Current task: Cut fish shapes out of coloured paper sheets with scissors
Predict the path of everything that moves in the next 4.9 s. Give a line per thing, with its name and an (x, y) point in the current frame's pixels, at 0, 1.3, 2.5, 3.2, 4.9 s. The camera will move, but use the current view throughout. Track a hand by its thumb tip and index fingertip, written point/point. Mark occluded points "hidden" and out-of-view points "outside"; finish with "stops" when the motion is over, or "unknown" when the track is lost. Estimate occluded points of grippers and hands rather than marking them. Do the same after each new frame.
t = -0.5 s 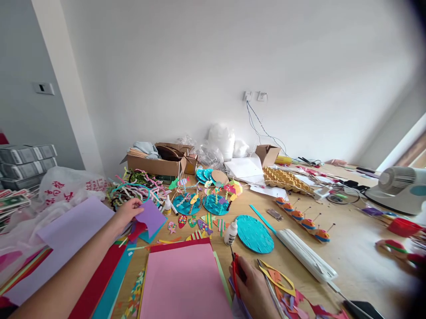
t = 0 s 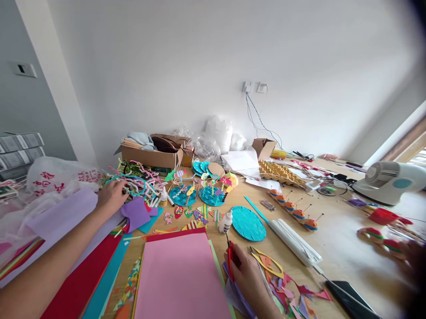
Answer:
red-handled scissors: (231, 257) (230, 254) (227, 258) (223, 260) hidden
small purple paper piece: (136, 214) (130, 205) (134, 209) stops
left hand: (133, 192)/(132, 186) (135, 214)/(151, 210) unknown
right hand: (227, 252)/(228, 260) (227, 254)/(228, 261) (227, 257)/(225, 262) (224, 263)/(222, 267) unknown

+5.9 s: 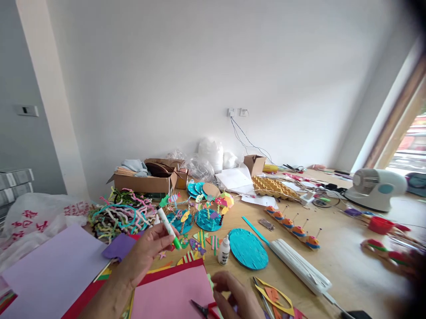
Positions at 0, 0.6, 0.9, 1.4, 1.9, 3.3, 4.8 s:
white marker with green cap: (169, 229) (170, 252) (165, 251) (166, 245) (168, 240) (155, 232) (171, 243)
left hand: (175, 235)/(176, 232) (163, 238)/(169, 233) (161, 240)/(164, 237) (156, 231)/(159, 231) (154, 222)/(159, 221) (149, 224)/(150, 226) (166, 236)/(167, 233)

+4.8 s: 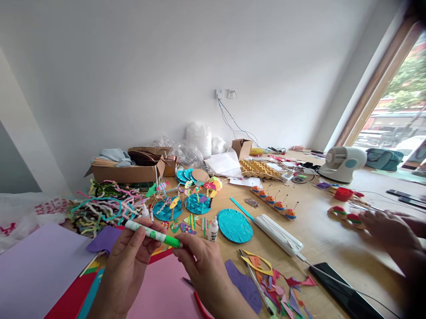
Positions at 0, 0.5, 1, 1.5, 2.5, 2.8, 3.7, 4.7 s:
red-handled scissors: (197, 295) (197, 295) (197, 295) (197, 295) (198, 288) (200, 292) (201, 285) (210, 262)
pink paper sheet with fish outlines: (163, 289) (163, 289) (163, 289) (163, 289) (163, 289) (163, 289) (163, 289) (174, 311)
white marker with green cap: (153, 234) (152, 235) (151, 234) (140, 233) (137, 221) (138, 229) stops
left hand: (148, 227)/(150, 224) (150, 231)/(154, 230) (149, 226)/(154, 228) (144, 232)/(148, 228) (144, 235)/(141, 234) (149, 278)/(159, 265) (158, 260)/(158, 267) (151, 265)/(158, 273)
right hand: (173, 246)/(170, 243) (181, 236)/(173, 264) (172, 243)/(171, 247) (161, 270)/(155, 272) (204, 279)/(198, 284) (213, 297)/(205, 296) (219, 302)/(207, 293) (205, 264)/(210, 260)

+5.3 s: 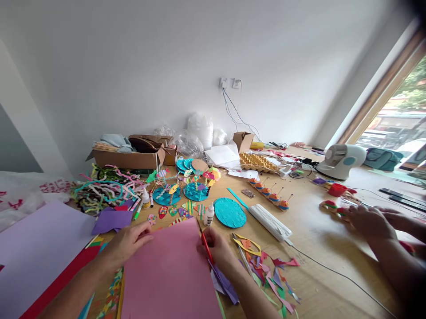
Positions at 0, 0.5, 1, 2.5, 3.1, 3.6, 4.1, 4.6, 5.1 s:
red-handled scissors: (205, 241) (221, 229) (221, 226) (220, 198) (196, 209) (187, 230) (179, 251) (155, 254) (152, 253)
pink paper sheet with fish outlines: (170, 270) (180, 266) (167, 230) (146, 185) (145, 178) (149, 178) (126, 171) (130, 173) (135, 179)
left hand: (151, 235)/(147, 240) (140, 232)/(153, 231) (153, 220)/(158, 219) unknown
right hand: (200, 250)/(205, 243) (210, 230)/(215, 227) (213, 223)/(218, 225) (208, 197)/(211, 194) (189, 204)/(195, 206) unknown

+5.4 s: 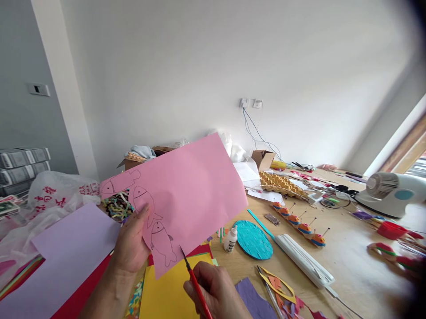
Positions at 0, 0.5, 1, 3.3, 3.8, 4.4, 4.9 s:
pink paper sheet with fish outlines: (186, 197) (175, 208) (170, 217) (178, 226) stops
left hand: (151, 201)/(155, 193) (154, 202)/(157, 191) (159, 204)/(160, 198) (179, 219)/(174, 201) (178, 216)/(172, 200) (181, 220)/(175, 215) (180, 218)/(173, 204)
right hand: (186, 285)/(196, 294) (182, 279)/(191, 291) (191, 278)/(189, 300) unknown

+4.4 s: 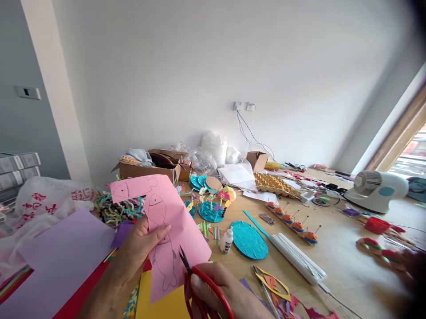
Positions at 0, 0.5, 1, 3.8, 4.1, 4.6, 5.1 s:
red-handled scissors: (192, 276) (188, 272) (186, 263) hidden (195, 250) (186, 257) (191, 253)
pink paper sheet with fish outlines: (173, 227) (173, 227) (172, 223) (183, 225) (187, 224) (181, 230) (177, 235)
left hand: (175, 223)/(170, 218) (174, 221)/(168, 207) (173, 218)/(166, 213) (183, 223)/(175, 206) (185, 225)/(177, 208) (175, 217)/(172, 210) (181, 222)/(175, 215)
right hand: (189, 274)/(190, 302) (186, 271)/(186, 299) (176, 263)/(178, 292) unknown

